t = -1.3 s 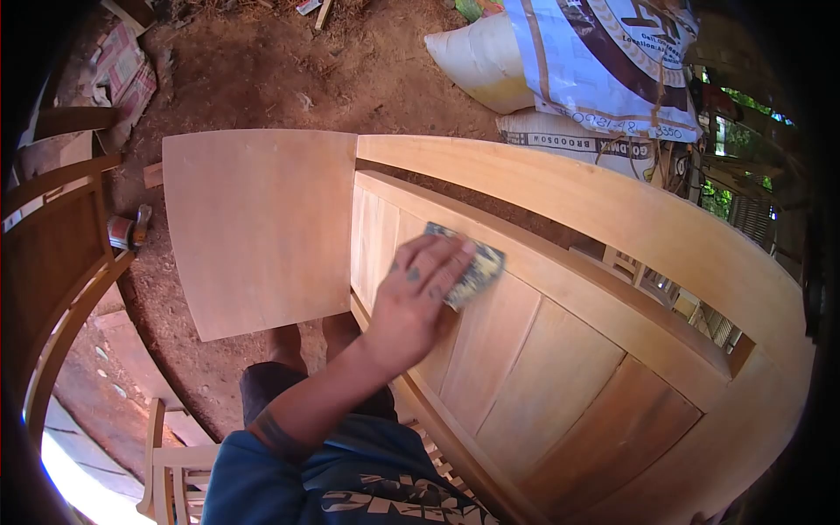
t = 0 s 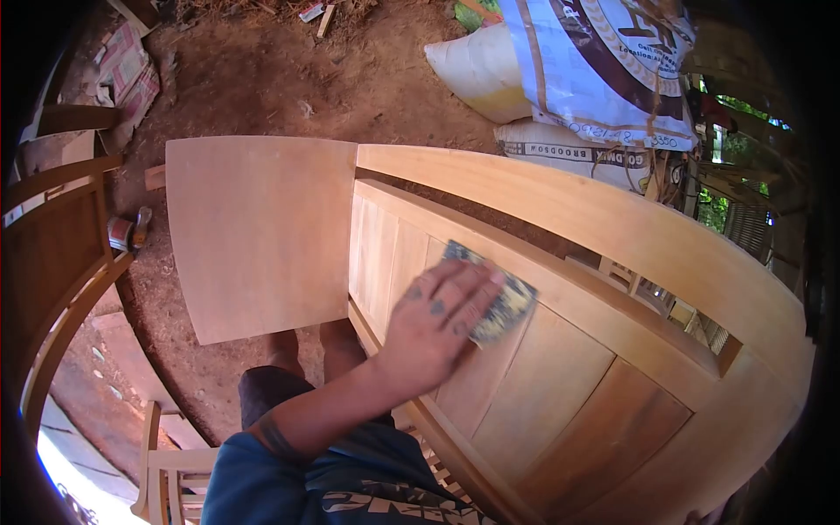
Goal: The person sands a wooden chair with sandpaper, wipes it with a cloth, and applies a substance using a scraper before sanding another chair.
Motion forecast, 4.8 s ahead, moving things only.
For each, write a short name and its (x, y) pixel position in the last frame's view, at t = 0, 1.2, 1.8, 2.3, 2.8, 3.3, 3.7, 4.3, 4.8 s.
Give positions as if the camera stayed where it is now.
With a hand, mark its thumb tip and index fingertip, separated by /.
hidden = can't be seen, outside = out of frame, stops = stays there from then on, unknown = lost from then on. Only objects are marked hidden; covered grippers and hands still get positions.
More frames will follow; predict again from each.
folded piece of sandpaper: (492, 293) (445, 230) (468, 244) (446, 232) (333, 233) (323, 275) (310, 290) (295, 319) (278, 344)
light wooden chair with paneled back: (427, 306) (427, 306) (427, 306) (427, 306) (432, 275) (428, 292) (424, 289) (418, 282) (402, 284)
left hand: (465, 319)/(493, 267) (431, 263)/(464, 220) (445, 274)/(479, 230) (423, 264)/(450, 217) (333, 245)/(332, 236) (322, 271)/(325, 281) (307, 285)/(310, 293) (292, 312)/(298, 321) (274, 339)/(279, 348)
right hand: outside/(686, 518) outside/(689, 516) outside/(688, 514) outside/(686, 516) outside outside/(687, 513) outside/(688, 517) outside/(698, 517) outside/(714, 499)

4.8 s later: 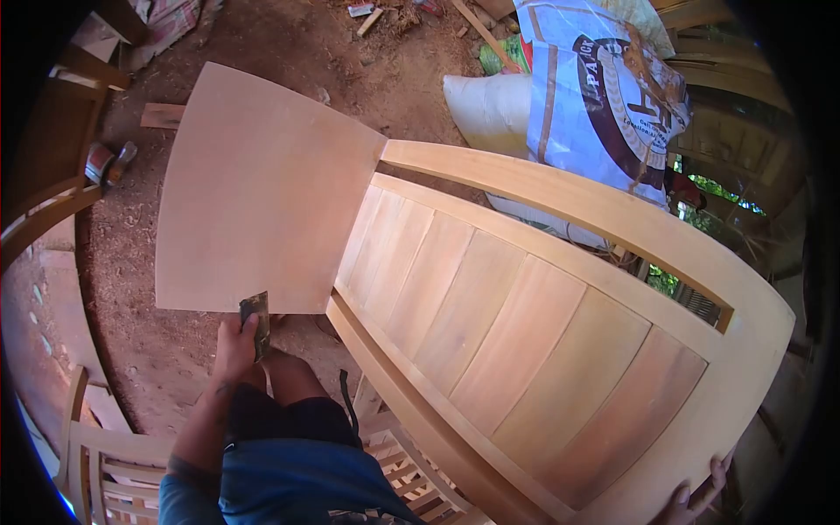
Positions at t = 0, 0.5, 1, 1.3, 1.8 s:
folded piece of sandpaper: (256, 323) (206, 454) (141, 475) hidden hidden
light wooden chair with paneled back: (417, 278) (466, 347) (434, 347) (405, 301) (395, 284)
left hand: (254, 316)/(256, 328) (215, 465)/(206, 458) (151, 494)/(143, 472) (41, 361)/(47, 349) unknown
right hand: (687, 490)/(722, 454) (688, 519)/(723, 487) (691, 505)/(739, 480) (684, 460)/(718, 425) (685, 433)/(685, 411)

